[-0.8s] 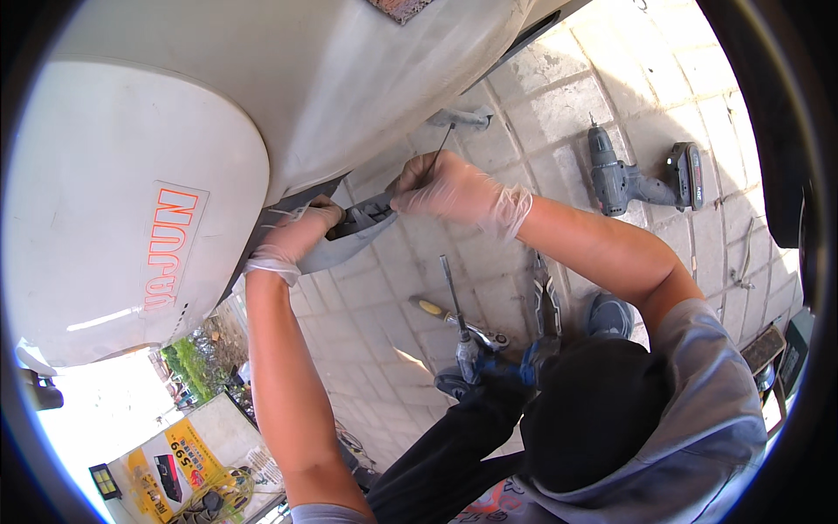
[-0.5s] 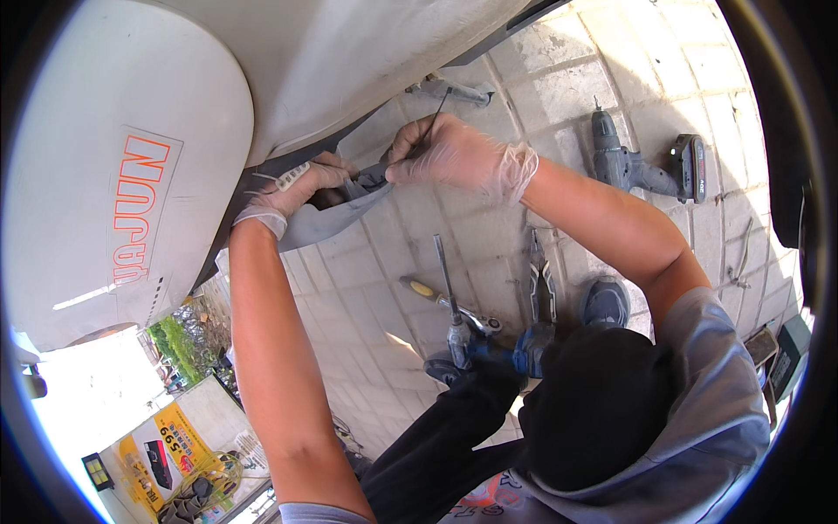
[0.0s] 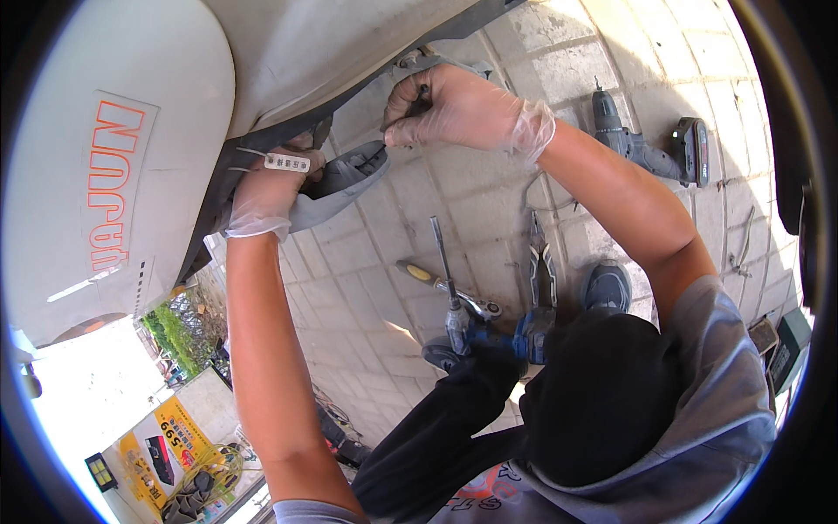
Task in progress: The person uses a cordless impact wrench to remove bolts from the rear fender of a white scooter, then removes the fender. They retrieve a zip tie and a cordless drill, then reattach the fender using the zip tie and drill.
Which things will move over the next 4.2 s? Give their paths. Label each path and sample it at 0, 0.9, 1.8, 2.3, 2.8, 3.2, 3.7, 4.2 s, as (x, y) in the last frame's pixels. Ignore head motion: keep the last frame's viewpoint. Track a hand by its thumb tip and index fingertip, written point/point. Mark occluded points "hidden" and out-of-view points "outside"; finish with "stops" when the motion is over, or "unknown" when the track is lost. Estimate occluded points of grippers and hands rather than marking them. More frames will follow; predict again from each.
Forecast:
black zip tie: (416, 101) (385, 130) (373, 134) (374, 135) (373, 135) (371, 139) (374, 140) (401, 114)
left hand: (319, 161)/(315, 156) (300, 143)/(303, 137) (300, 148)/(298, 132) (303, 142)/(292, 122) (297, 138)/(289, 122) (303, 135)/(293, 129) (308, 129)/(301, 128) (312, 147)/(307, 138)
right hand: (388, 141)/(398, 135) (365, 125)/(378, 125) (339, 120)/(331, 123) (337, 122)/(326, 121) (332, 118)/(325, 112) (339, 126)/(325, 109) (343, 131)/(324, 111) (380, 136)/(373, 130)

